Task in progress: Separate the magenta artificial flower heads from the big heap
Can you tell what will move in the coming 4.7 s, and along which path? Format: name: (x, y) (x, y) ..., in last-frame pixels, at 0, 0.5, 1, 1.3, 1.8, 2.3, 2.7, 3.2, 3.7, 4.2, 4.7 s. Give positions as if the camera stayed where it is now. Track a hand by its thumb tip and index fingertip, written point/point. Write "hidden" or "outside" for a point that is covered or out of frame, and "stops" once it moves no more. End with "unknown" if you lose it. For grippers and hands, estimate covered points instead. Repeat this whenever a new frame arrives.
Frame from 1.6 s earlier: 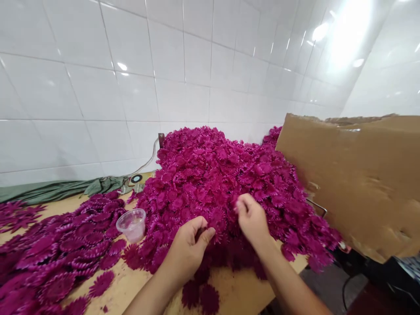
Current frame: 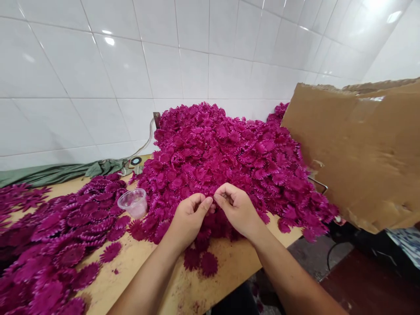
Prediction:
small stack of magenta flower heads: (212, 200) (193, 200) (202, 198) (200, 200) (192, 210) (200, 203) (192, 210) (196, 202) (182, 202) (180, 200) hidden
left hand: (216, 200)/(211, 211) (194, 201)/(193, 207) (207, 201)/(206, 206) (201, 198)/(192, 211) (198, 205)/(191, 218) (200, 201)/(188, 216) (197, 206)/(187, 220) (201, 199)/(190, 214) (183, 200)/(177, 218) (183, 200)/(183, 199) (184, 200)/(176, 185)
right hand: (213, 197)/(214, 203) (238, 176)/(238, 178) (209, 202)/(208, 201) (204, 204)/(205, 199) (236, 179)/(238, 182) (205, 202)/(206, 202) (223, 182)/(224, 187) (203, 202)/(203, 203) (225, 180)/(228, 182) (206, 202)/(213, 194) (206, 199)/(208, 203)

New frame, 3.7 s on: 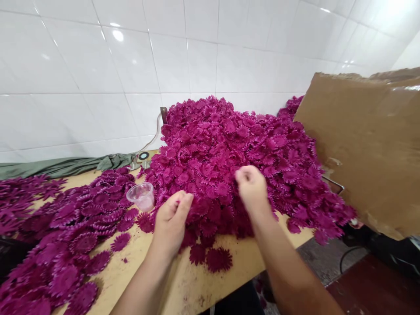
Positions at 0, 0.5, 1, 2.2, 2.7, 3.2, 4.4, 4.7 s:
left hand: (191, 196)/(185, 213) (190, 196)/(190, 195) (192, 196)/(184, 181) (196, 182)/(197, 178) (73, 313)/(85, 293) (97, 270)/(109, 262) (191, 183)/(192, 188) (198, 187)/(195, 178)
right hand: (234, 177)/(237, 180) (214, 199)/(221, 191) (214, 196)/(216, 200) (255, 174)/(256, 179) unknown

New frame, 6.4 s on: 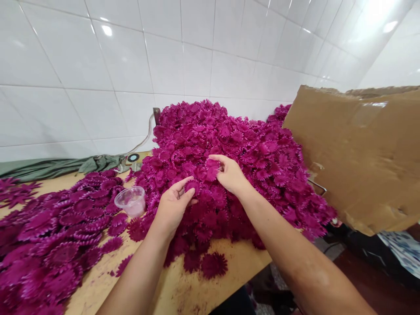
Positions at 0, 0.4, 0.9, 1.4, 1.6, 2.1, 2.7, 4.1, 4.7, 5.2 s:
magenta flower head: (192, 187) (185, 186) (189, 192) (196, 187) (195, 193) (194, 187) (189, 189) (195, 188) (196, 189) (205, 189)
left hand: (200, 188)/(194, 178) (191, 181)/(185, 196) (201, 191)/(197, 192) (203, 185)/(204, 191) (206, 192)/(202, 193) (203, 186)/(199, 199) (198, 185)/(189, 201) (196, 176)/(196, 199) (205, 191)/(198, 202) (211, 191)/(206, 204)
right hand: (213, 173)/(205, 160) (190, 180)/(187, 173) (211, 165)/(208, 161) (194, 182)/(192, 183) (215, 163)/(211, 162) (194, 188)/(196, 189) (195, 187)/(194, 183) (195, 192)/(194, 189) (214, 176)/(214, 165) (206, 184)/(209, 190)

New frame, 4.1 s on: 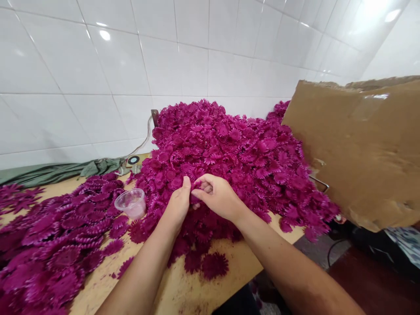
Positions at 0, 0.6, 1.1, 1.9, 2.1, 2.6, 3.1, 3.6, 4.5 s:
magenta flower head: (194, 188) (195, 189) (204, 190) hidden hidden hidden hidden hidden hidden
magenta flower head: hidden hidden hidden (210, 186) (211, 186) (217, 185) (222, 189) (212, 188) (208, 182)
left hand: (194, 176)/(196, 199) (204, 191)/(197, 202) (210, 192)/(205, 205) (199, 190)/(200, 178) (209, 187)/(210, 187) (216, 191)/(217, 180) (223, 197)/(227, 184) (190, 173)/(184, 174) (217, 191)/(207, 201)
right hand: (194, 192)/(194, 189) (213, 176)/(213, 165) (205, 184)/(208, 191) (215, 176)/(218, 186) (209, 190)/(209, 192) (215, 186)/(221, 199) (222, 184)/(221, 203) (214, 184)/(225, 200) (209, 179)/(215, 184)

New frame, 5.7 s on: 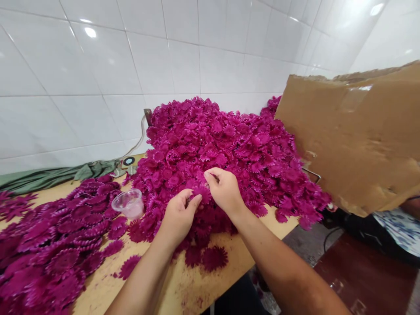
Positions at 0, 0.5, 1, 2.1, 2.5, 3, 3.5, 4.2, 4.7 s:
magenta flower head: (201, 189) (192, 184) hidden hidden hidden hidden hidden hidden hidden
magenta flower head: hidden hidden (223, 168) (207, 192) (221, 193) (213, 190) (204, 185) (210, 178) (225, 180)
left hand: (203, 196)/(199, 203) (196, 188)/(191, 202) (188, 188)/(183, 199) (184, 178)/(184, 180) (179, 182)/(180, 179) (203, 187)/(201, 184) (202, 179)/(197, 203) (205, 185)/(204, 189) (199, 173)/(195, 167)
right hand: (204, 174)/(201, 182) (195, 187)/(191, 182) (220, 167)/(225, 166) (206, 197)/(206, 186) (215, 194)/(212, 194) (207, 192)/(205, 194) (205, 190)/(202, 190) (213, 177)/(213, 177) (226, 170)/(233, 184)

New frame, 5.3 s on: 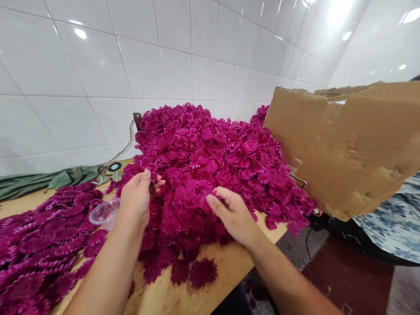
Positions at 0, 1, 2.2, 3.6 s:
magenta flower head: (154, 180) (187, 190) (194, 185) (201, 188)
left hand: (160, 167)/(158, 177) (192, 181)/(187, 202) (193, 188)/(188, 193) (206, 192)/(206, 185)
right hand: (205, 197)/(215, 207) (186, 188)/(189, 190) (202, 184)/(202, 180) (199, 180)/(206, 190)

